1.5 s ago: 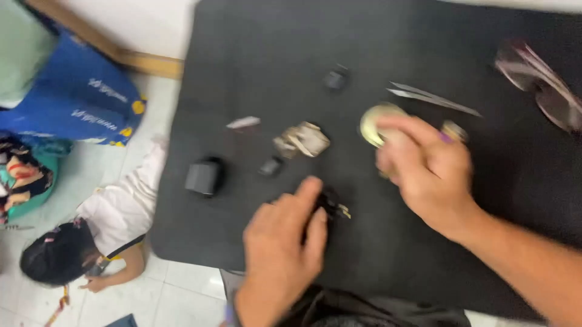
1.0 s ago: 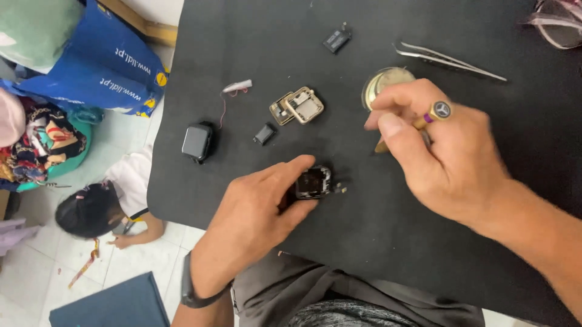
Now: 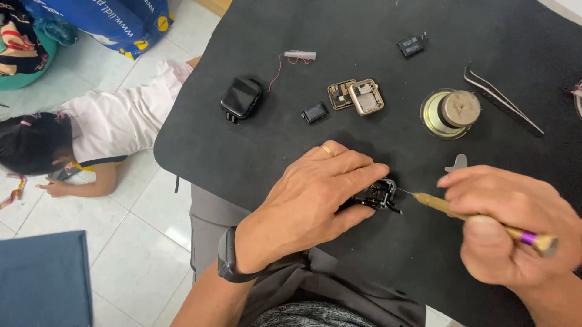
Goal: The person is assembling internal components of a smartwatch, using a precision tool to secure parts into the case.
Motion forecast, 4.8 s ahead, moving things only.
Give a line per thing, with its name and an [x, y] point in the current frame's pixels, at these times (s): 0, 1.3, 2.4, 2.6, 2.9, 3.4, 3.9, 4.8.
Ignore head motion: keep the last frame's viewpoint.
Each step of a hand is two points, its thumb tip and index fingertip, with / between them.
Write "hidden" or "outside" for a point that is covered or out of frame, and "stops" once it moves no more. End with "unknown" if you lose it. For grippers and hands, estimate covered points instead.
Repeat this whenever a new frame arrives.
gold precision screwdriver: [477, 219] [439, 186] [420, 179] [415, 188] [420, 189] [438, 174] [443, 183] [444, 174]
left hand: [370, 207]/[384, 170] [369, 205]/[381, 176] [369, 205]/[379, 180] [370, 206]/[383, 177] [370, 206]/[383, 181] [369, 205]/[382, 179] [376, 205]/[383, 197] [366, 209]/[380, 162]
right hand: [481, 212]/[460, 208] [402, 179]/[416, 190] [378, 180]/[400, 179] [374, 181]/[405, 189] [372, 178]/[411, 194] [408, 165]/[419, 160] [419, 164]/[441, 184] [429, 169]/[421, 131]

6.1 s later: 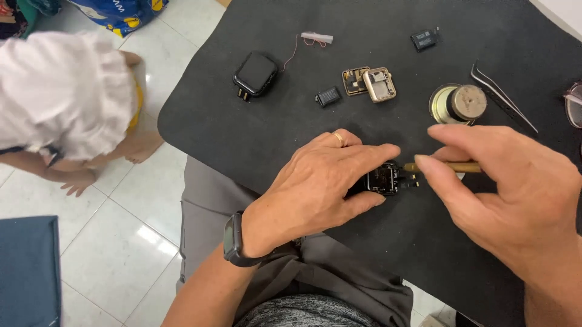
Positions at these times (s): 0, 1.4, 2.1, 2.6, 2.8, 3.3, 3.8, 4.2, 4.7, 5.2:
right hand: [424, 147]/[437, 133] [430, 171]/[419, 138] [429, 155]/[432, 127] [430, 149]/[435, 125] [427, 155]/[429, 135] [431, 168]/[419, 140] [439, 145]/[449, 116] [430, 169]/[427, 128] [433, 148]/[441, 122] [426, 151]/[446, 132]

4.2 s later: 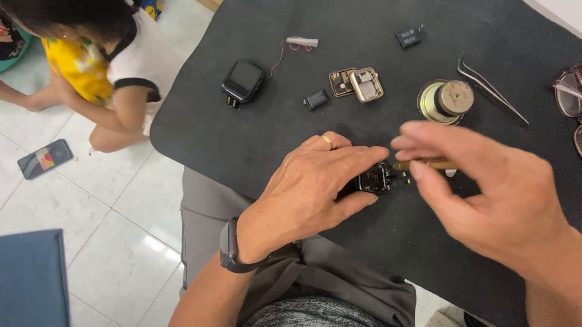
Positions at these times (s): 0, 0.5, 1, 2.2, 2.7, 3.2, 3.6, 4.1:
gold precision screwdriver: [439, 165] [441, 157] hidden [540, 141] [485, 168] [487, 175] [491, 164] [506, 158]
open black smartwatch case: [373, 179] [373, 177] [365, 177] [369, 180] [359, 138] stops
black smartwatch screen: [243, 81] [243, 81] [243, 81] [243, 81] [243, 81] [249, 89] [386, 153] [432, 166]
left hand: [372, 196]/[383, 153] [374, 194]/[384, 151] [374, 193]/[382, 153] [368, 195]/[383, 163] [358, 154]/[364, 124] [260, 94]/[249, 52] [383, 171]/[386, 135] [421, 184]/[424, 130]
right hand: [419, 165]/[413, 126] [420, 145]/[424, 119] [412, 148]/[427, 129] [546, 114]/[581, 85] [498, 168]/[498, 151] [499, 179]/[489, 157] [514, 173]/[510, 150] [522, 154]/[523, 146]

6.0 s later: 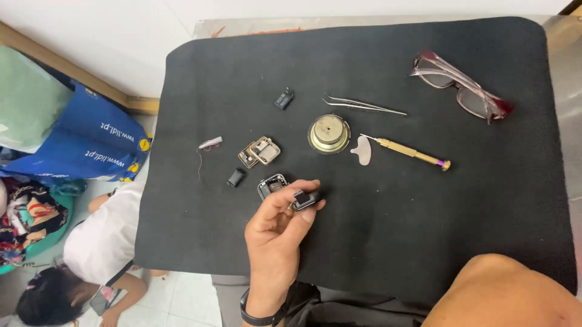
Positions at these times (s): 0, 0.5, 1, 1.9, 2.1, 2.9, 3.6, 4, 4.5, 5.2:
gold precision screwdriver: [407, 152] [407, 152] [407, 152] [407, 152] [407, 152] [418, 152] [472, 149] [477, 144] [385, 204] [366, 217]
black smartwatch screen: [306, 199] [314, 205] [214, 184] [204, 184] stops
open gold smartwatch case: [266, 150] [266, 150] [266, 150] [288, 183] [329, 207] [337, 209] [329, 207] [340, 209] [342, 209] [343, 215]
flat metal pry tool: [363, 150] [363, 150] [363, 150] [363, 150] [363, 150] [363, 150] [376, 156] stops
left hand: [310, 210]/[307, 196] [315, 218]/[307, 210] [207, 189]/[198, 170] [289, 194]/[280, 168] [331, 216]/[325, 195] [330, 222]/[320, 192] [412, 220]/[388, 177] [337, 237]/[321, 203] [330, 228]/[321, 198] [329, 228]/[321, 203]

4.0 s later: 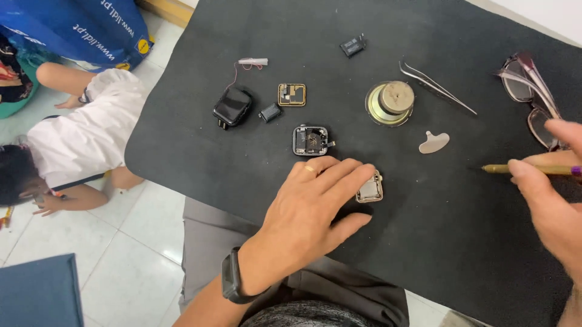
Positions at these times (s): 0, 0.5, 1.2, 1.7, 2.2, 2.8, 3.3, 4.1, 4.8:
gold precision screwdriver: [537, 170] [439, 195] [411, 202] [399, 201] [392, 199] stops
left hand: [366, 212]/[369, 171] [359, 201]/[373, 166] [359, 200]/[373, 171] [362, 204]/[371, 167] stops
right hand: [519, 159]/[551, 123] [444, 172]/[444, 170] [437, 176]/[420, 188] [419, 176]/[408, 186] [411, 182]/[394, 183] [407, 188]/[391, 180] [409, 192]/[391, 185] [404, 192]/[393, 183] [401, 189]/[393, 184]

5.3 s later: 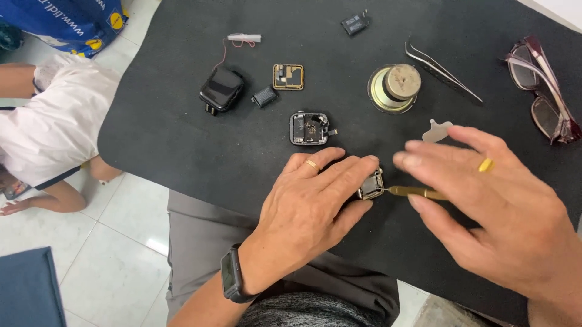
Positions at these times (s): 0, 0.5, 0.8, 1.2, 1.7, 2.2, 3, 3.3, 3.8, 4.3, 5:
gold precision screwdriver: [427, 193] [394, 192] [393, 191] [429, 192] [394, 193] [398, 193] [397, 193] [400, 192] [437, 189] [394, 193] [396, 193]
right hand: [409, 187]/[409, 170] [400, 184]/[408, 174] [404, 183]/[409, 173] [407, 182]/[409, 172] [409, 183]/[406, 178] [412, 186]/[401, 175] [410, 183]/[407, 178] [412, 182]/[412, 175] [406, 180]/[425, 163] [417, 198]/[404, 188] [415, 196]/[404, 184]

